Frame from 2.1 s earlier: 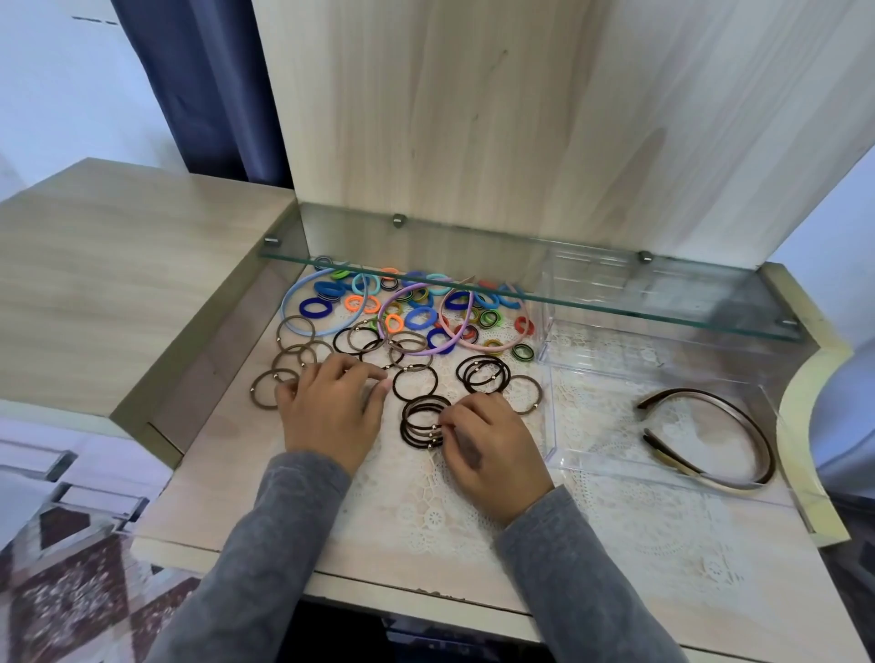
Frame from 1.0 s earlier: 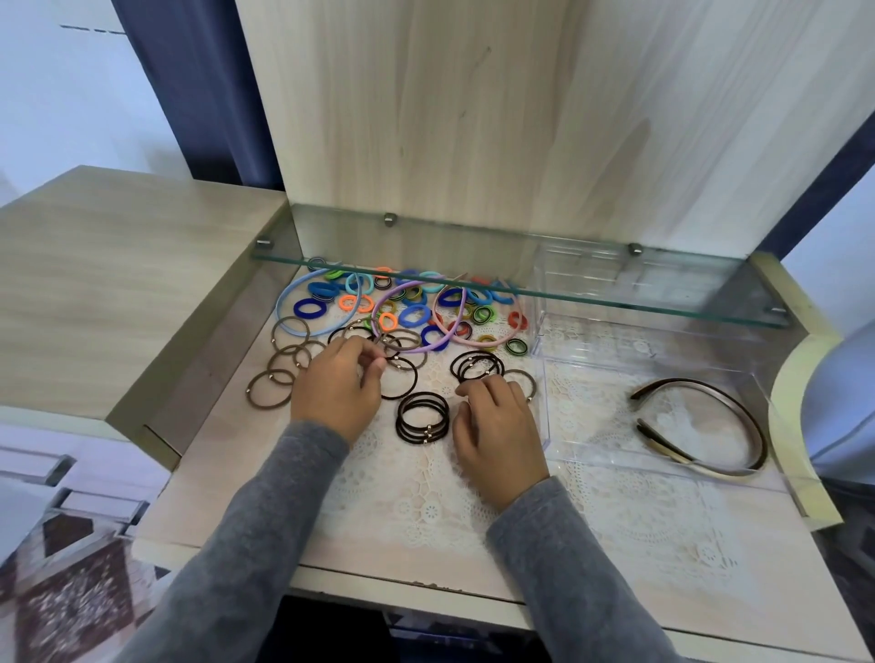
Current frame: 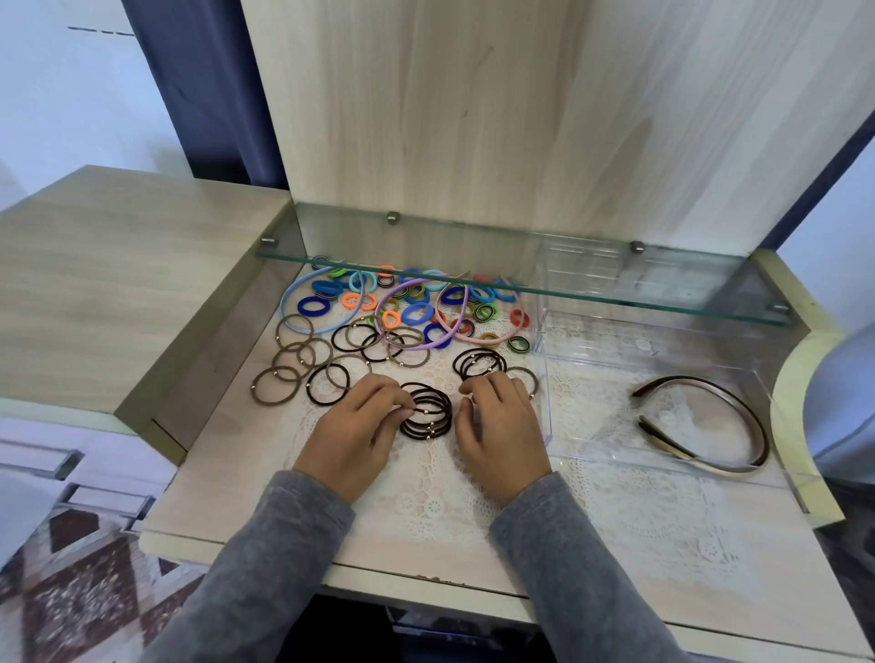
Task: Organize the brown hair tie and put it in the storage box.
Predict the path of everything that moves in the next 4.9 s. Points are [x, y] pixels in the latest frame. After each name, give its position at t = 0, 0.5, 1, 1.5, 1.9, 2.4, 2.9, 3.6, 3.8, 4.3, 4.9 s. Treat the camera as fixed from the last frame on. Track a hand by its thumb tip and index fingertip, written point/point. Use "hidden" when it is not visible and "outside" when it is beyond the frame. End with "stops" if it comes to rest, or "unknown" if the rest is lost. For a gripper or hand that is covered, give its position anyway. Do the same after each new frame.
bunch of dark brown hair ties: [425, 411] [428, 413] [423, 418] [422, 422] [414, 429] [426, 395] [428, 375] [431, 389] [427, 392] [431, 385] [546, 359]
left hand: [405, 406]/[407, 403] [406, 413]/[411, 402] [376, 388]/[367, 349] [366, 388]/[367, 349] [366, 395]/[372, 358] [355, 382]/[373, 362] [401, 362]/[423, 370] [419, 366]/[452, 370] [418, 366]/[447, 371] [417, 358]/[455, 363] [553, 337]/[548, 349]
right hand: [467, 399]/[463, 396] [461, 410]/[450, 391] [448, 440]/[436, 412] [435, 441]/[431, 427] [436, 445]/[435, 434] [432, 412]/[439, 408] [430, 394]/[430, 394] [430, 398]/[430, 402] [425, 402]/[426, 402] [428, 402]/[428, 397] [558, 391]/[559, 375]

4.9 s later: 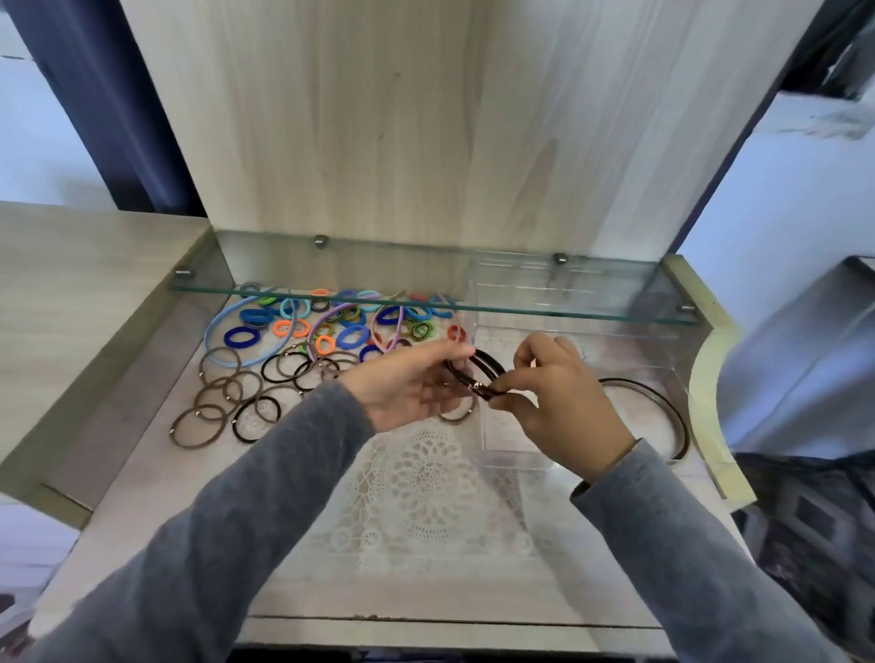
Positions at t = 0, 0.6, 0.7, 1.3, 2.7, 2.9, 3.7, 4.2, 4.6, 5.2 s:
bunch of dark brown hair ties: [477, 375] [520, 404] [515, 410] [499, 427] [506, 437] stops
left hand: [477, 354]/[474, 366] [517, 377]/[501, 394] [516, 383]/[507, 395] [494, 407]/[498, 407] [487, 390]/[488, 409] [486, 394]/[492, 409] [495, 393]/[500, 397] [459, 398]/[469, 373] [341, 416]/[340, 388] [322, 411]/[329, 395]
right hand: [490, 405]/[490, 390] [552, 433]/[527, 437] [543, 449]/[523, 448] [501, 453]/[501, 448] [540, 386]/[545, 413] [537, 373]/[542, 405] [539, 370]/[540, 401] [530, 372]/[532, 390] [410, 382]/[402, 375] [401, 402]/[412, 397]

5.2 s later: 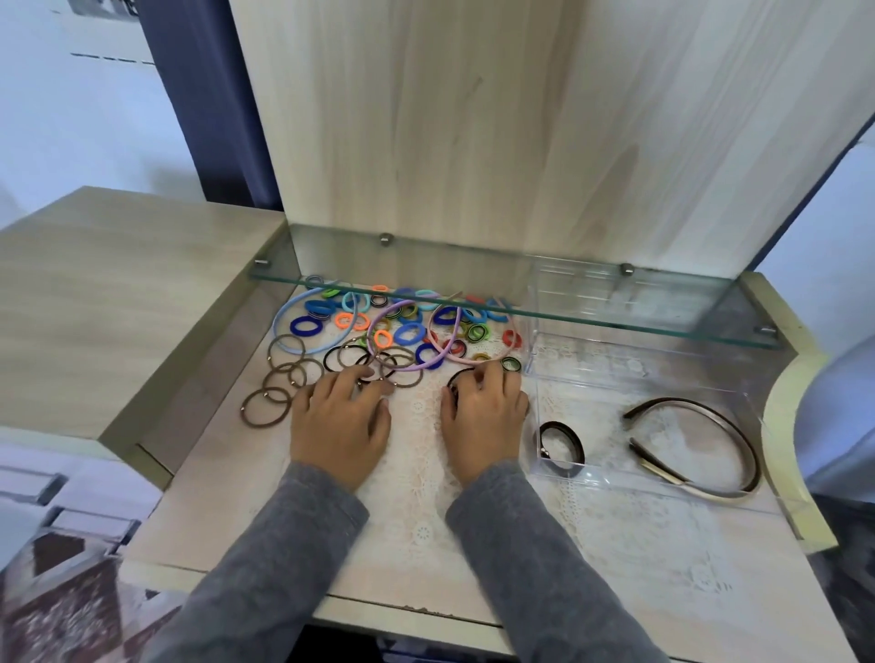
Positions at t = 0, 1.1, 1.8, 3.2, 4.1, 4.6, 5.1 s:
bunch of dark brown hair ties: [463, 381] [426, 397] [430, 401] [397, 412] stops
left hand: [379, 404]/[385, 389] [379, 390]/[378, 383] [363, 412]/[361, 411] [348, 403]/[337, 403] [347, 400]/[343, 397] [379, 416]/[381, 416] [361, 405]/[363, 402]
right hand: [453, 402]/[464, 399] [410, 405]/[431, 406] [447, 387]/[449, 388] [410, 419]/[407, 415] [455, 413]/[464, 403] [455, 400]/[456, 390] [423, 405]/[418, 394]

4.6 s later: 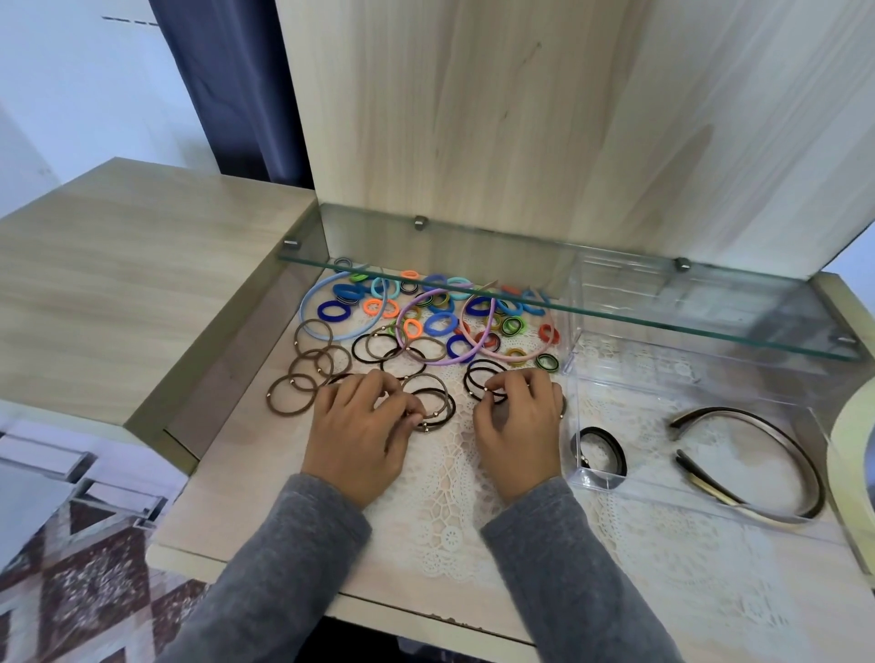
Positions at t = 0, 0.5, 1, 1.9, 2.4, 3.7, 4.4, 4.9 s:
bunch of dark brown hair ties: [431, 407] [428, 404] [426, 408] [426, 405] [427, 407] [462, 372] [455, 378] [459, 383]
left hand: [408, 411]/[410, 411] [390, 398]/[392, 395] [381, 395]/[370, 352] [382, 394]/[365, 349] [382, 394]/[365, 349] [405, 368]/[408, 363] [423, 357]/[460, 359] [441, 368]/[470, 362]
right hand: [488, 397]/[490, 387] [455, 401]/[450, 390] [458, 403]/[451, 387] [450, 398]/[441, 394] [452, 421]/[439, 390] [462, 390]/[465, 389] [456, 403]/[459, 396] [453, 402]/[459, 393]

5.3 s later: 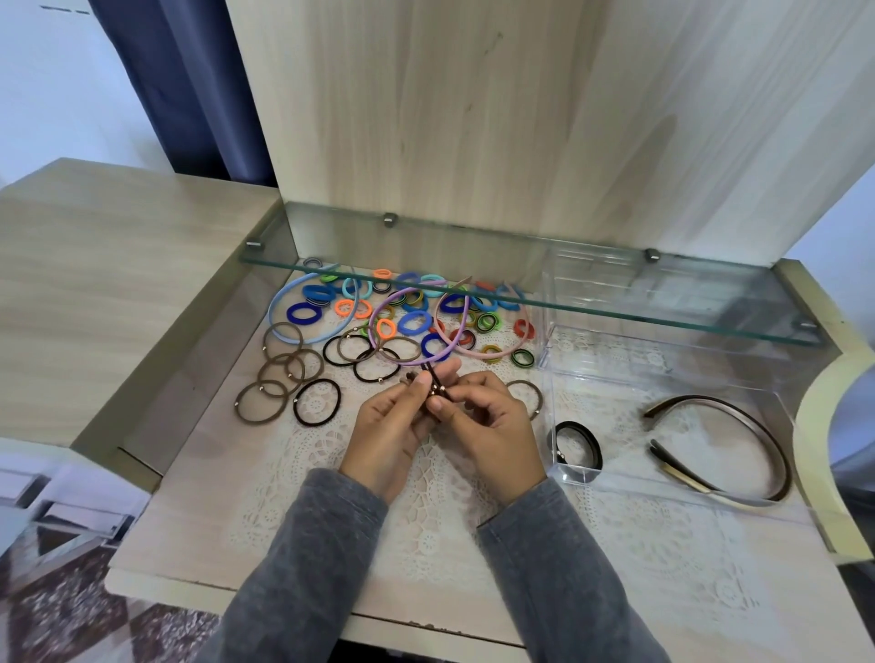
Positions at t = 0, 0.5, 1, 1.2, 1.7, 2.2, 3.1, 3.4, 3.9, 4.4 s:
bunch of dark brown hair ties: [432, 384] [429, 391] [425, 388] [425, 390] [434, 389] [426, 389] [532, 377] [606, 391] [644, 418] [636, 444]
left hand: [426, 378]/[451, 368] [414, 369]/[446, 365] [387, 361]/[451, 362] [395, 359]/[445, 360] [421, 376]/[444, 365] [394, 363]/[444, 360] [541, 383]/[540, 384] [599, 395]/[596, 395] [646, 393]/[628, 416] [623, 418]/[616, 407]
right hand: [429, 401]/[432, 392] [439, 393]/[435, 391] [433, 398]/[431, 392] [430, 407]/[431, 396] [438, 404]/[441, 392] [433, 407]/[433, 396] [544, 398]/[533, 390] [619, 409]/[612, 406] [672, 462]/[665, 460] [647, 481]/[646, 483]

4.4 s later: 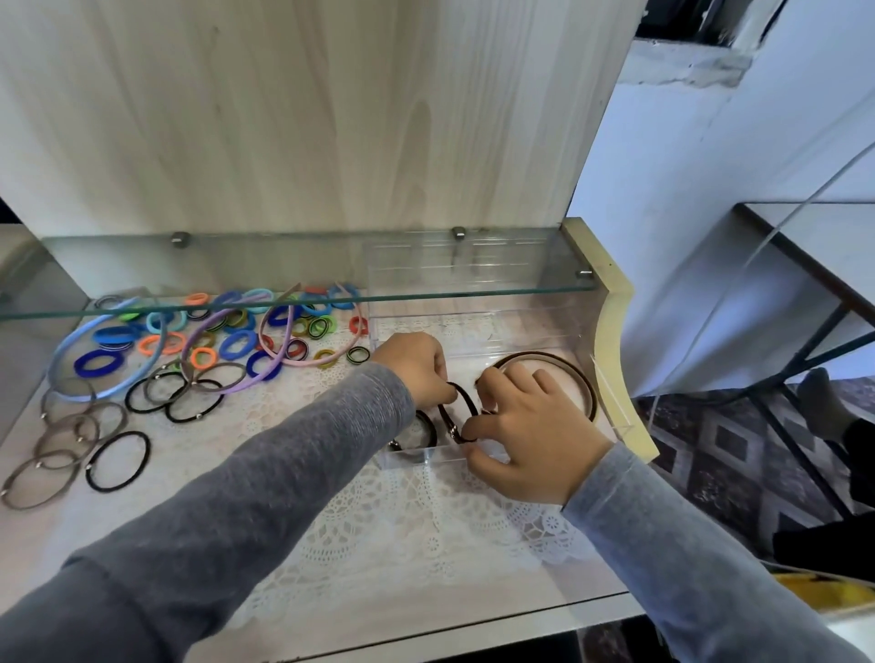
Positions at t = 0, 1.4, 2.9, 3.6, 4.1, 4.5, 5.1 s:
left hand: [453, 390]/[444, 382] [475, 424]/[450, 398] [425, 396]/[447, 388] [431, 395]/[457, 385] [406, 389]/[447, 370] [394, 401]/[415, 397] [393, 403]/[418, 385]
right hand: [466, 445]/[474, 446] [523, 392]/[491, 402] [502, 409]/[488, 419] [508, 409]/[492, 421] [502, 391]/[487, 404] [484, 392]/[455, 394] [489, 388]/[459, 390]

